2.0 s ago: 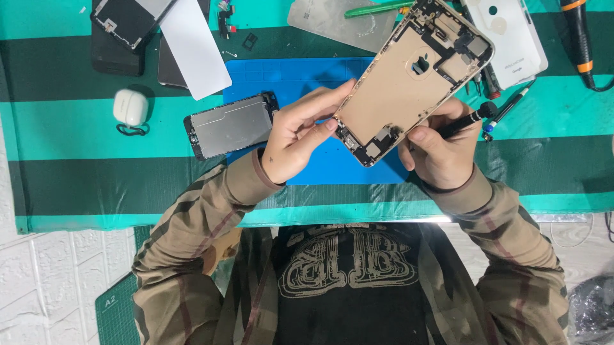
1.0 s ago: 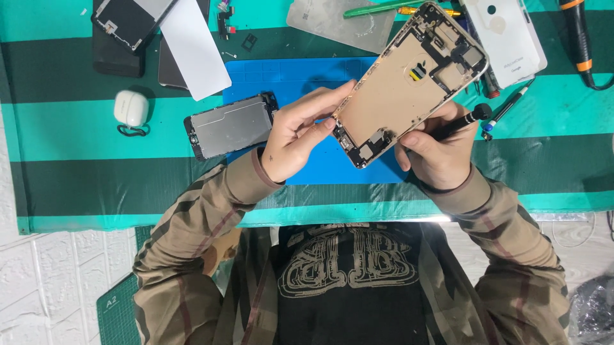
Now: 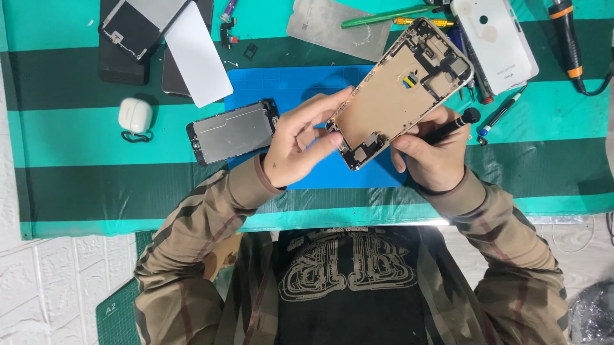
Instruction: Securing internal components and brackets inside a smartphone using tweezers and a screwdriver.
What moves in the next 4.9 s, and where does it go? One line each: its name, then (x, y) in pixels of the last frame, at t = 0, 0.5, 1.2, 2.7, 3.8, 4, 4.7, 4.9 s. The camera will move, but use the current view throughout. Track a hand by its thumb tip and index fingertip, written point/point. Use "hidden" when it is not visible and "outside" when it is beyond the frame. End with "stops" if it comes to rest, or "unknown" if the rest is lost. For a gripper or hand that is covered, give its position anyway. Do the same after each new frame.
gold iPhone rear housing: (399, 94) (346, 63) (283, 42) (281, 88) stops
black precision screwdriver: (448, 128) (430, 122) (451, 69) (394, 89) (405, 106) (406, 108) (404, 120) (404, 114)
left hand: (342, 132)/(350, 85) (345, 132)/(320, 67) (313, 92)/(280, 45) (275, 146)/(246, 125) (349, 130)/(357, 117) (348, 128)/(353, 128) (343, 123)/(349, 125) (344, 123)/(349, 124)
right hand: (397, 142)/(410, 123) (458, 95)/(412, 122) (453, 67)/(449, 64) (393, 88)/(398, 82) (411, 103)/(417, 93) (414, 105)/(419, 96) (411, 118)/(425, 118) (413, 113)/(422, 111)

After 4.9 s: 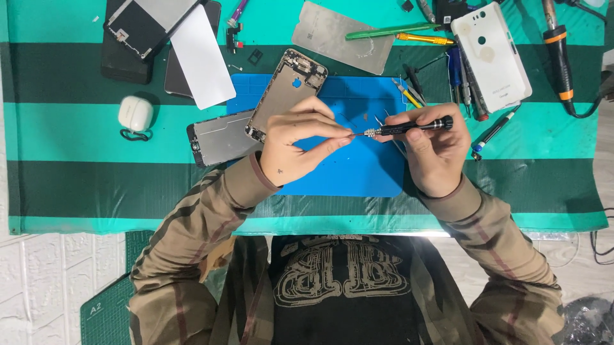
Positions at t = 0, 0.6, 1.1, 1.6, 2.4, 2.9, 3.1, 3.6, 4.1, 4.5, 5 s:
gold iPhone rear housing: (287, 96) (287, 96) (287, 96) (287, 96) (287, 96) (287, 96) (287, 96) (289, 95) (351, 131) (353, 145) (353, 141)
black precision screwdriver: (405, 127) (404, 136) (406, 134) (400, 133) (401, 134) (402, 133) (406, 130) (410, 111) (440, 108) stops
left hand: (347, 134)/(352, 135) (349, 140)/(351, 136) (350, 141)/(355, 135) (347, 147)/(352, 138) (349, 143)/(350, 131) (348, 142)/(352, 128) (340, 131)/(345, 110) (291, 140)/(268, 72) (317, 195)/(322, 101) (311, 212)/(326, 113) (312, 207)/(327, 111)
right hand: (414, 126)/(422, 125) (416, 134)/(429, 134) (416, 132)/(428, 133) (409, 134)/(419, 130) (410, 134)/(424, 132) (410, 134)/(424, 132) (417, 131)/(430, 127) (419, 115)/(429, 106) (418, 114)/(428, 106) (407, 118)/(428, 102) (405, 123)/(425, 102)

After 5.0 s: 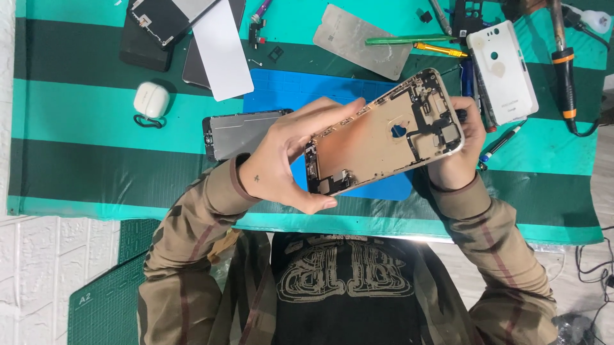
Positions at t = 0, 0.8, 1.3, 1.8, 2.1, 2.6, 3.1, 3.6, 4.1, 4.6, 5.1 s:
gold iPhone rear housing: (384, 135) (385, 133) (384, 132) (379, 108) (353, 81) (369, 98) (375, 99) (364, 86) (305, 51) (258, 38) (294, 44)
black precision screwdriver: (460, 115) hidden hidden (434, 119) (404, 125) (411, 122) (420, 114) (407, 134) (381, 144) stops
left hand: (334, 200)/(357, 105) (339, 198)/(357, 104) (341, 195)/(358, 103) (345, 175)/(349, 82) (346, 143)/(334, 65) (360, 153)/(357, 87) (365, 152)/(362, 87) (360, 141)/(349, 78) (334, 98)/(295, 49) (289, 66)/(246, 23) (325, 87)/(280, 34)
right hand: (421, 127)/(442, 108) (419, 127)/(436, 108) (411, 116)/(425, 101) (410, 120)/(420, 97) (406, 128)/(401, 117) (415, 122)/(411, 117) (418, 115)/(424, 106) (397, 130)/(414, 98) (364, 176)/(375, 124) (327, 118)/(353, 134) (407, 101)/(425, 152)

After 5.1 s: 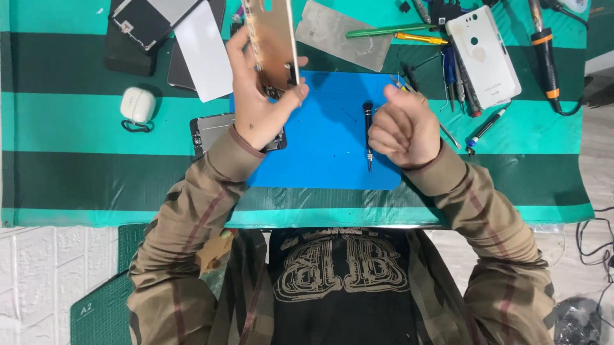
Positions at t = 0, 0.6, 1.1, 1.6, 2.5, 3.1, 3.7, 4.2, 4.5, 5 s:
gold iPhone rear housing: (272, 38) (291, 45) (293, 45) (295, 43) (306, 43) (293, 49) (293, 52) (301, 50) (309, 50) (304, 46)
black precision screwdriver: (368, 134) (368, 134) (368, 134) (368, 134) (368, 134) (368, 134) (373, 133) (386, 74) stops
left hand: (309, 81)/(259, 30) (323, 96)/(276, 38) (322, 97)/(278, 40) (321, 97)/(278, 38) (326, 91)/(294, 39) (321, 98)/(274, 42) (321, 99)/(272, 40) (321, 107)/(283, 40) (326, 100)/(291, 48) (326, 94)/(317, 89)
right hand: (389, 89)/(411, 138) (409, 86)/(364, 71) (409, 89)/(356, 69) (388, 110)/(364, 64) (548, 190)/(539, 145) (426, 97)/(446, 69) (367, 132)/(382, 112) (393, 73)/(414, 52) (395, 75)/(416, 54) (399, 74)/(423, 51)

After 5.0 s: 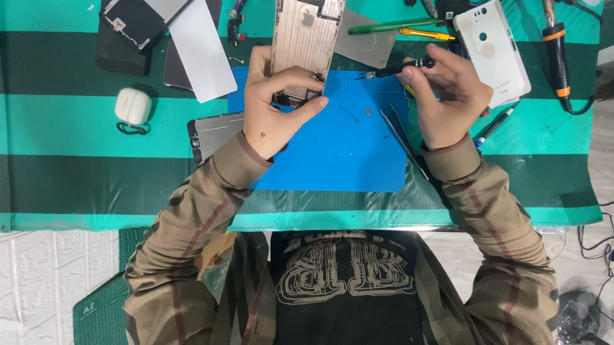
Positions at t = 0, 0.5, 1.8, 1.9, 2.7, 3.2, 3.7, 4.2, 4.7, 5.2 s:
gold iPhone rear housing: (305, 44) (338, 62) (321, 88) (321, 88) (321, 88) (321, 88) (321, 88) (321, 88) (321, 88) (325, 92)
black precision screwdriver: (396, 69) (397, 88) (412, 97) (414, 101) (409, 131) (407, 132) (402, 135) (416, 128) (428, 117) (432, 105)
left hand: (329, 94)/(319, 89) (344, 115)/(342, 101) (324, 101)/(331, 98) (330, 106)/(337, 103) (336, 128)/(348, 125) (336, 125)/(348, 124) (337, 122)/(346, 123) (344, 125)/(357, 123) (342, 120)/(338, 77) (327, 126)/(299, 52)
right hand: (406, 72)/(432, 48) (415, 82)/(439, 61) (431, 92)/(456, 59) (436, 99)/(459, 71) (433, 138)/(460, 117) (429, 140)/(459, 122) (419, 142)/(451, 127) (412, 136)/(480, 106) (431, 124)/(491, 94) (433, 111)/(492, 84)

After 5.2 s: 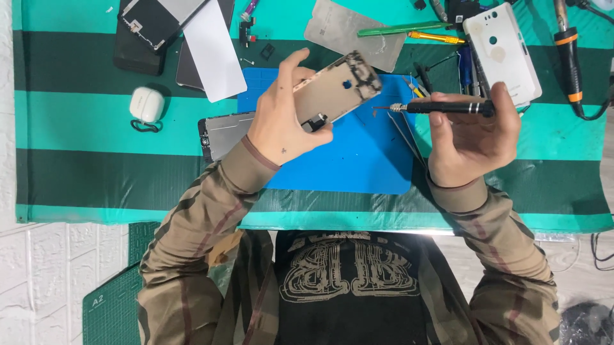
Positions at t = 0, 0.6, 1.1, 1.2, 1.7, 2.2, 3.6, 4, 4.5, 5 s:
gold iPhone rear housing: (331, 94) (368, 137) (369, 144) (369, 144) (369, 145) (369, 145) (374, 151) (374, 151) (374, 151) (377, 156)
black precision screwdriver: (436, 107) (384, 166) (368, 171) (365, 171) (361, 171) (361, 171) (356, 177) (353, 177) (357, 178) (356, 182)
left hand: (332, 127)/(306, 54) (349, 171)/(348, 105) (352, 175)/(352, 113) (354, 176)/(354, 113) (354, 176)/(354, 111) (353, 176)/(353, 110) (360, 182)/(361, 116) (360, 185)/(360, 118) (360, 184)/(357, 118) (363, 188)/(362, 126)
right hand: (438, 114)/(498, 87) (390, 195)/(380, 216) (376, 198)/(358, 216) (371, 196)/(354, 216) (368, 191)/(347, 214) (369, 190)/(347, 213) (361, 201)/(353, 217) (352, 214)/(350, 222) (364, 208)/(361, 222) (355, 221)/(355, 229)

